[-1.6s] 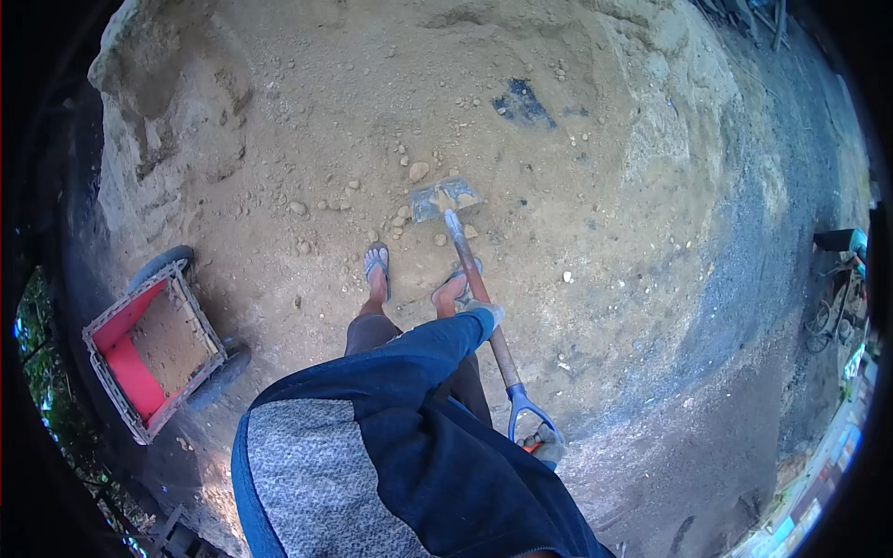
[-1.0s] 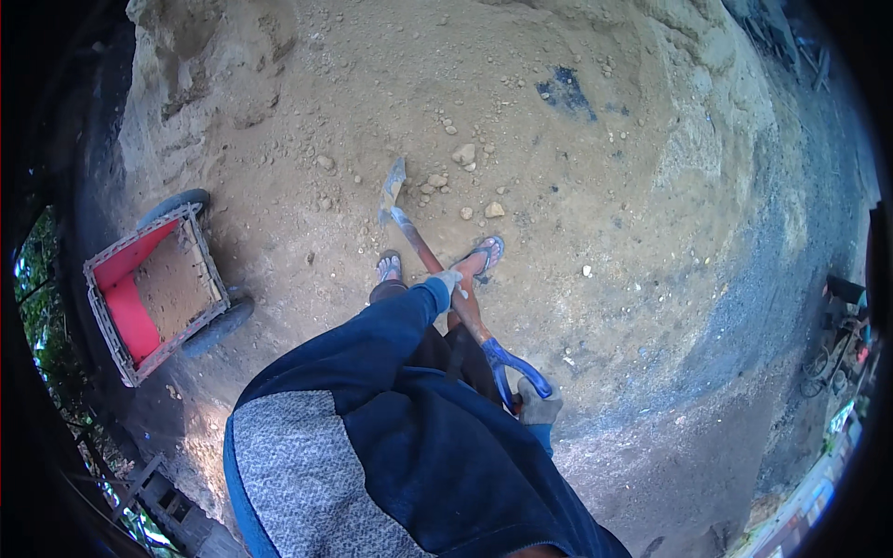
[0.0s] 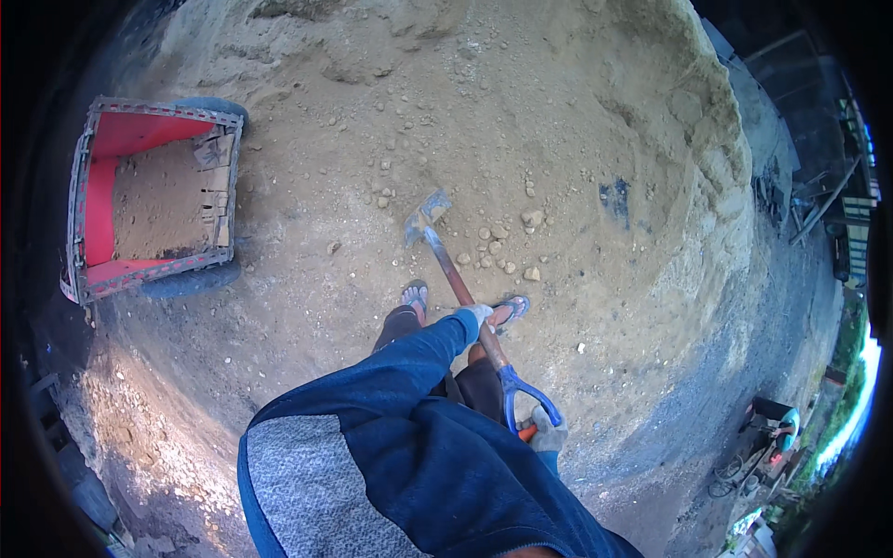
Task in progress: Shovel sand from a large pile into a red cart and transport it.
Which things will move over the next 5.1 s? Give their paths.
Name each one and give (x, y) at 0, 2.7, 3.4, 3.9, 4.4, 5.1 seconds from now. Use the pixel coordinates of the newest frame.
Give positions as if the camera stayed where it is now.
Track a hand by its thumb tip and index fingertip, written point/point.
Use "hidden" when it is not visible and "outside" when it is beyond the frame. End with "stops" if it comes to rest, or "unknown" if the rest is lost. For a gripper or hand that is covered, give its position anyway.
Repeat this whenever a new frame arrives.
shovel with wooden shaft and blue handle: (466, 300) (507, 367) (505, 381) (509, 393) (512, 383) (520, 387)
left hand: (486, 310)/(482, 308) (508, 388)/(499, 382) (500, 403)/(491, 397) (507, 409)/(496, 406) (506, 364)/(502, 365) (512, 362)/(510, 370)
right hand: (535, 410)/(537, 408) (509, 487)/(506, 492) (498, 506)/(495, 514) (512, 510)/(510, 511) (569, 470)/(567, 470) (580, 471)/(585, 460)

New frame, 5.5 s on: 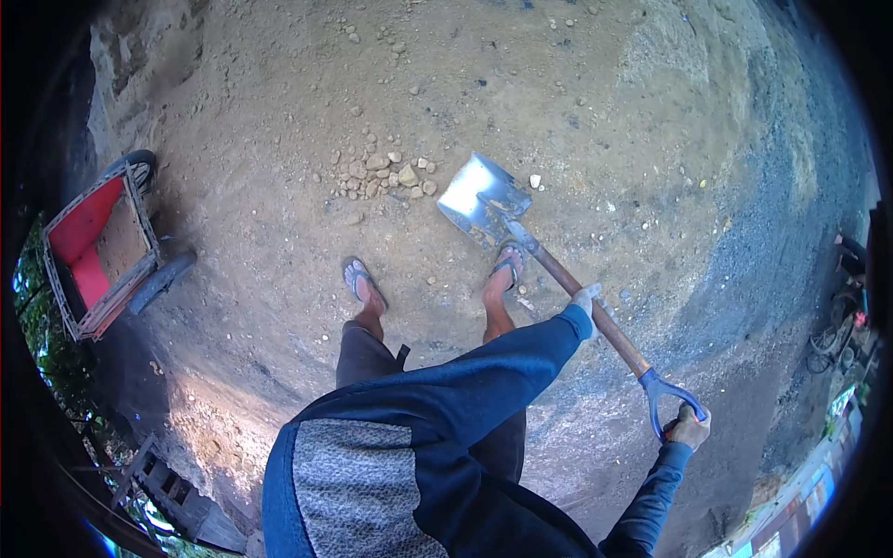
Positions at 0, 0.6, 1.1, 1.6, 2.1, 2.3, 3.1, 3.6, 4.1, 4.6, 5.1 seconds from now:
shovel with wooden shaft and blue handle: (571, 286) (267, 296) (382, 298) (351, 285) (241, 337) (244, 264) (362, 163) (198, 154) (320, 196) (347, 126) (153, 140)
left hand: (598, 284)/(597, 294) (254, 276)/(259, 281) (391, 278)/(396, 286) (352, 263)/(356, 269) (234, 320)/(244, 322) (238, 238)/(245, 243) (373, 145)/(368, 156) (188, 140)/(200, 147) (334, 191)/(330, 204) (358, 103)/(352, 110) (145, 136)/(159, 137)
right hand: (688, 405)/(694, 403) (318, 290)/(327, 267) (538, 322)/(543, 317) (449, 308)/(456, 300) (301, 298)/(303, 277) (409, 269)/(417, 264) (445, 293)/(453, 293) (293, 165)/(303, 159) (410, 358)/(418, 361) (408, 234)/(413, 239) (200, 147)/(199, 127)

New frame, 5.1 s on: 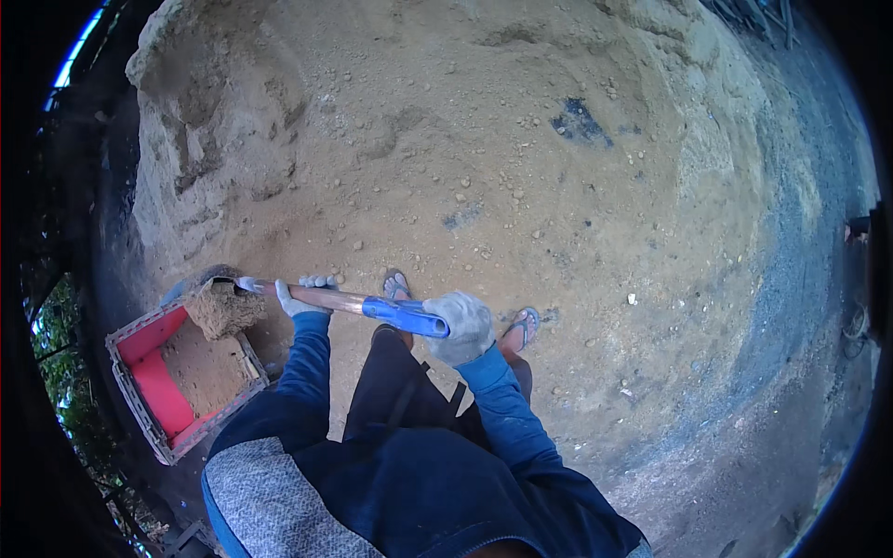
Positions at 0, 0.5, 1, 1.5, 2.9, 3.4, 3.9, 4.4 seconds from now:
shovel with wooden shaft and blue handle: (321, 297) (543, 268) (415, 246) (312, 284) (345, 293) (499, 294) (339, 320) (433, 301)
left hand: (280, 279)/(303, 284) (565, 263)/(563, 276) (422, 229)/(424, 238) (292, 265)/(308, 271) (337, 273)/(349, 277) (513, 281)/(514, 289) (317, 304)/(331, 312) (442, 288)/(447, 299)
right hand: (426, 324)/(430, 306) (662, 408)/(665, 405) (555, 300)/(563, 297) (441, 299)/(452, 288) (508, 307)/(515, 299) (625, 355)/(631, 353) (473, 321)/(480, 313) (578, 359)/(582, 363)

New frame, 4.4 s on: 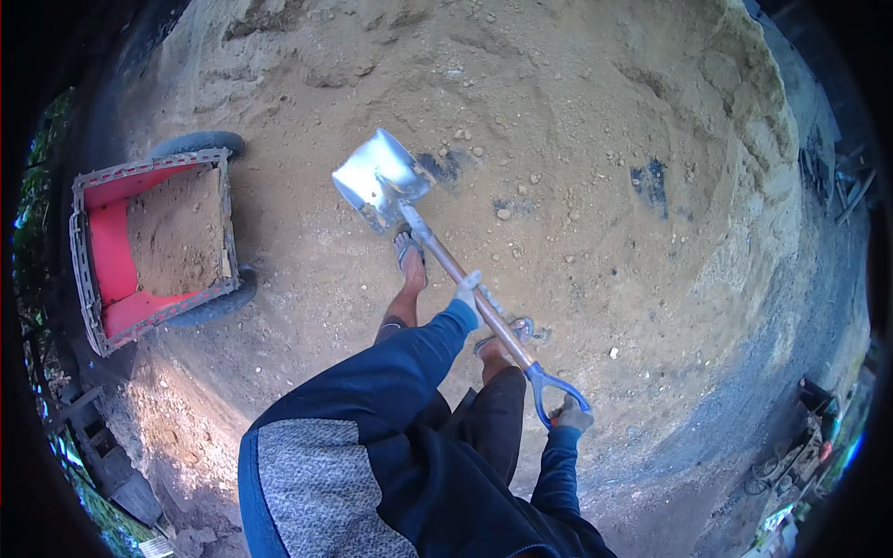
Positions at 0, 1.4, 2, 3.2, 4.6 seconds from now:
shovel with wooden shaft and blue handle: (463, 282) (376, 253) (393, 204) (404, 286) (459, 231)
left hand: (478, 274)/(479, 288) (374, 230)/(384, 240) (393, 180)/(392, 189) (423, 252)/(428, 263) (460, 209)/(462, 220)
right hand: (568, 394)/(570, 398) (556, 328)/(560, 326) (473, 264)/(479, 265) (616, 369)/(615, 361) (595, 323)/(601, 323)

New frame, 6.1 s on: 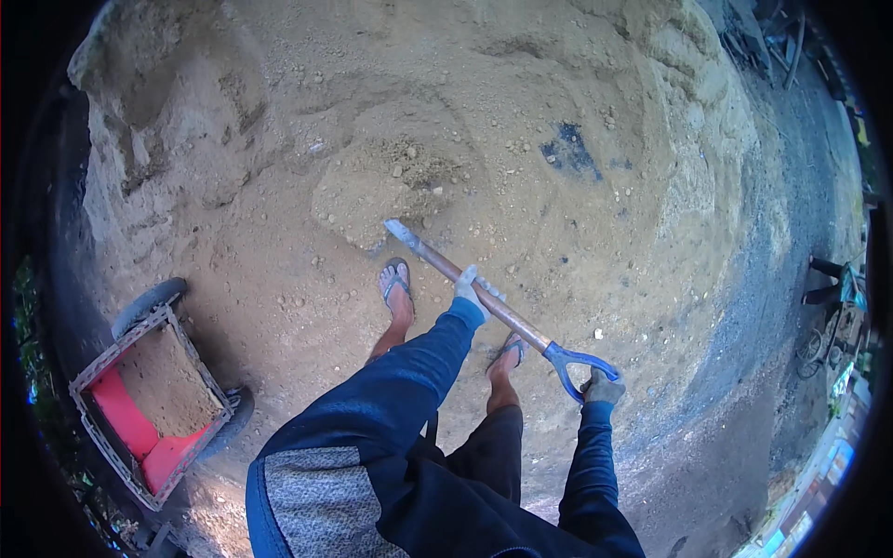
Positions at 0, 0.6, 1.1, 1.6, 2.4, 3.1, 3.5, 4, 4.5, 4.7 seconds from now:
shovel with wooden shaft and blue handle: (469, 285) (313, 390) (518, 391) (423, 294) (354, 365) (369, 279) (258, 365) (447, 300) (515, 247) (514, 246)
left hand: (475, 266)/(479, 279) (273, 354)/(287, 356) (543, 393)/(542, 398) (432, 269)/(431, 274) (352, 341)/(363, 349) (381, 256)/(381, 262) (233, 349)/(255, 348) (469, 294)/(472, 308) (528, 242)/(525, 250) (527, 237)/(524, 246)
right hand: (596, 367)/(600, 367) (447, 416)/(451, 391) (616, 472)/(620, 470) (515, 372)/(515, 373) (520, 385)/(524, 383) (466, 348)/(473, 348) (394, 377)/(406, 363) (566, 406)/(569, 408) (576, 371)/(580, 374) (589, 367)/(594, 370)

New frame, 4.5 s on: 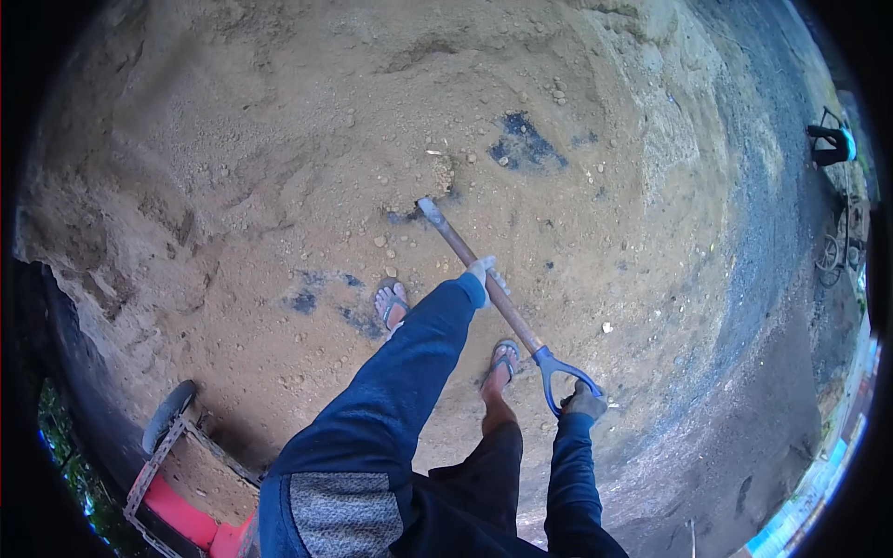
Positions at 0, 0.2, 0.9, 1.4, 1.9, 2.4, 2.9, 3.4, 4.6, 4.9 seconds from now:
shovel with wooden shaft and blue handle: (480, 269) (476, 274) (231, 508) (513, 361) (415, 321) (240, 497) (432, 351) (366, 344) (392, 8) (371, 106)
left hand: (493, 258)/(492, 268) (489, 257)/(487, 268) (195, 471)/(215, 464) (547, 365)/(548, 375) (434, 306)/(436, 317) (209, 440)/(225, 445) (451, 306)/(453, 315) (380, 301)/(384, 313) outside/(399, 2) (395, 76)/(397, 83)
right hand: (581, 383)/(587, 384) (592, 381)/(599, 382) (334, 547)/(322, 527) (636, 459)/(636, 460) (564, 388)/(569, 387) outside/(351, 553) (573, 482)/(587, 445) (499, 445)/(507, 423) (579, 167)/(583, 130) (494, 344)/(491, 322)

